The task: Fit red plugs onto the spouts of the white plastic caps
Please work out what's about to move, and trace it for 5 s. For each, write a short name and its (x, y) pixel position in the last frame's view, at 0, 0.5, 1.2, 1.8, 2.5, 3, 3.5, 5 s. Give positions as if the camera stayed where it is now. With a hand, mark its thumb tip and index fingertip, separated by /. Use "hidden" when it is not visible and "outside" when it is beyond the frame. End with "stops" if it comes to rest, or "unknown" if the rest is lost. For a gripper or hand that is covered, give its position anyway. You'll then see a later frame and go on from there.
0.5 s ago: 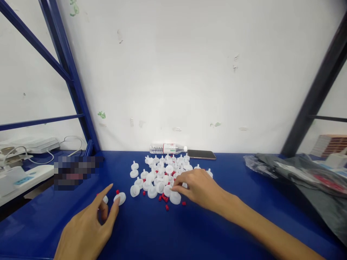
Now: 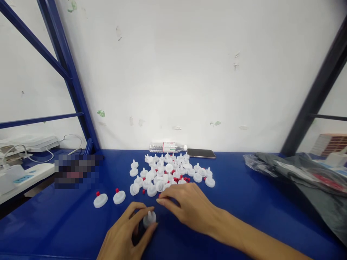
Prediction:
white plastic spout cap: (119, 197) (119, 197) (119, 197) (119, 197) (113, 195) (111, 191) stops
white plastic spout cap: (150, 219) (150, 217) (151, 217) (154, 221) (121, 200) (109, 187) stops
white plastic spout cap: hidden hidden hidden (181, 185) (181, 185) (183, 184) (161, 225) (138, 211)
small red plug: hidden hidden hidden hidden (119, 195) (108, 181) stops
left hand: (154, 223)/(155, 210) (151, 221)/(149, 201) (151, 222)/(150, 202) (153, 224)/(151, 197) (122, 201)/(118, 182) (121, 198)/(115, 179) (162, 233)/(164, 214) (140, 211)/(139, 209)
right hand: (159, 205)/(159, 205) (161, 206)/(164, 206) (168, 201)/(169, 205) (151, 213)/(147, 214) (177, 173)/(176, 176) (184, 181)/(182, 179) (163, 224)/(159, 215) (172, 193)/(169, 196)

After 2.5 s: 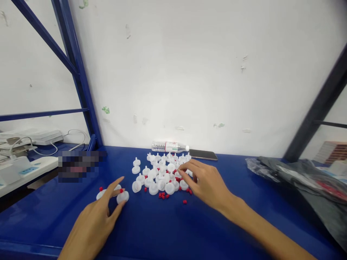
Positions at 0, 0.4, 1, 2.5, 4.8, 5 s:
white plastic spout cap: (123, 196) (113, 182) stops
white plastic spout cap: (184, 184) (185, 184) (163, 223) (140, 208) (119, 190) (119, 190)
small red plug: (121, 191) (112, 176) stops
small red plug: hidden hidden hidden (139, 202) (117, 184) (117, 184)
left hand: (124, 197)/(121, 178) (125, 194)/(119, 175) (164, 230)/(166, 213) (142, 208)/(141, 206) (159, 224)/(163, 209) (159, 224)/(163, 208)
right hand: (180, 172)/(179, 176) (187, 180)/(185, 179) (166, 222)/(162, 213) (176, 191)/(172, 195) (189, 192)/(188, 196) (190, 191)/(187, 193)

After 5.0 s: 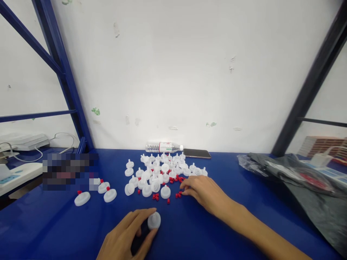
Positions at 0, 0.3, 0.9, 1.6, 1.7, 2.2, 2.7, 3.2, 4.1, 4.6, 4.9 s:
white plastic spout cap: (154, 221) (154, 221) (159, 229) (116, 205) (110, 202) (111, 202) (111, 202) (111, 202) (111, 202) (99, 200) (94, 201)
white plastic spout cap: (165, 192) (165, 192) (165, 192) (165, 192) (165, 192) (164, 192) (149, 216) (151, 215) (146, 219) (118, 202) (118, 202)
small red plug: hidden hidden hidden (114, 198) (108, 196) (92, 195) stops
small red plug: hidden hidden hidden hidden hidden hidden hidden hidden (146, 212) (116, 195) (116, 194)
left hand: (152, 226)/(156, 210) (152, 228)/(156, 210) (156, 235)/(156, 203) (116, 203)/(113, 182) (109, 199)/(105, 179) (135, 220)/(133, 197) (147, 220)/(150, 207) (148, 220)/(152, 204) (143, 220)/(144, 195) (122, 201)/(119, 181) (138, 202)/(142, 186)
right hand: (184, 191)/(181, 193) (183, 187)/(178, 188) (160, 224)/(152, 223) (179, 181)/(174, 179) (177, 184)/(173, 180) (171, 196)/(158, 189) (177, 192)/(172, 188) (181, 187)/(179, 191) (162, 210)/(159, 198) (172, 196)/(165, 188) (172, 196)/(169, 194)

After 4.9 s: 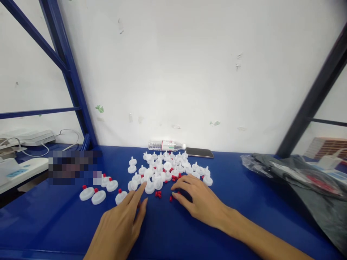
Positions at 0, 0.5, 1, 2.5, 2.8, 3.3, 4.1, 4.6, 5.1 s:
white plastic spout cap: (121, 197) (121, 197) (121, 197) (116, 190) (111, 187) stops
white plastic spout cap: (150, 188) (151, 185) (156, 219) (117, 198) hidden hidden (109, 199) stops
white plastic spout cap: (132, 186) (132, 186) (132, 186) (132, 186) (132, 186) (134, 187) (165, 219) (149, 211) (139, 206)
small red plug: hidden hidden hidden (115, 192) hidden hidden (106, 192) stops
small red plug: hidden hidden hidden hidden hidden hidden (165, 212) (150, 204) (138, 198)
left hand: (141, 199)/(145, 183) (146, 184)/(147, 185) (159, 215)/(159, 197) (119, 196)/(119, 175) (131, 190)/(133, 177) (136, 189)/(135, 180) (162, 223)/(165, 196) (148, 209)/(149, 185) (139, 189)/(139, 176)
right hand: (174, 194)/(171, 192) (176, 196)/(175, 198) (178, 190)/(176, 191) (179, 187)/(177, 184) (173, 198)/(170, 200) (175, 193)/(174, 196) (165, 215)/(160, 213) (168, 200)/(165, 194) (179, 188)/(173, 184)

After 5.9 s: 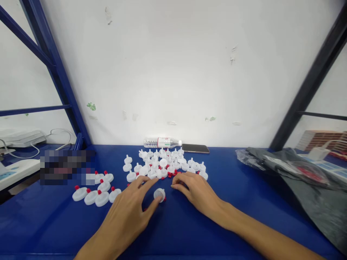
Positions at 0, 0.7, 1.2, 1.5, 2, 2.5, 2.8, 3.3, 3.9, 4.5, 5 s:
white plastic spout cap: (159, 194) (136, 194) (129, 234) (140, 229) (158, 221) (147, 220) (109, 209) stops
white plastic spout cap: hidden hidden hidden hidden hidden hidden hidden hidden (143, 196) (124, 216) (129, 219)
small red plug: hidden hidden hidden hidden hidden (147, 214) (107, 201) stops
left hand: (157, 192)/(158, 181) (130, 199)/(131, 193) (101, 237)/(127, 214) unknown
right hand: (174, 186)/(174, 188) (171, 189)/(171, 190) (169, 193)/(169, 194) (169, 194)/(167, 193) (158, 214)/(152, 217) (157, 210)/(155, 201) (173, 181)/(165, 171) (169, 183)/(160, 172) (161, 211)/(141, 192) (156, 216)/(145, 209) (163, 201)/(154, 204)

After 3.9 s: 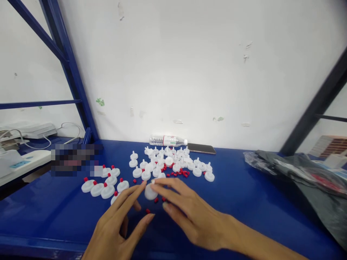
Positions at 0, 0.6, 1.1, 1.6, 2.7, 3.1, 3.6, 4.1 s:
white plastic spout cap: (108, 191) (108, 191) (108, 191) (108, 191) (108, 191) (108, 191) (97, 188) (98, 189)
white plastic spout cap: (115, 200) (115, 200) (115, 200) (115, 200) (115, 200) (115, 200) (109, 193) (106, 193)
white plastic spout cap: (151, 191) (132, 209) (135, 213) (143, 210) (160, 225) (154, 220) (121, 194) hidden
small red plug: (105, 185) (105, 185) (105, 185) (105, 185) (105, 185) (105, 185) (96, 181) (96, 182)
small red plug: hidden hidden hidden (167, 182) (160, 216) (154, 213) (119, 187) (118, 188)
left hand: (148, 210)/(147, 185) (143, 208)/(140, 201) (146, 213)/(147, 202) (144, 218)/(148, 199) (153, 227)/(153, 191) (152, 220)/(150, 185) (119, 194)/(117, 171) (129, 206)/(131, 189)
right hand: (169, 208)/(150, 188) (163, 212)/(151, 205) (170, 198)/(160, 200) (172, 185)/(166, 184) (156, 220)/(152, 222) (155, 225)/(152, 211) (171, 188)/(163, 181) (166, 199)/(158, 183)

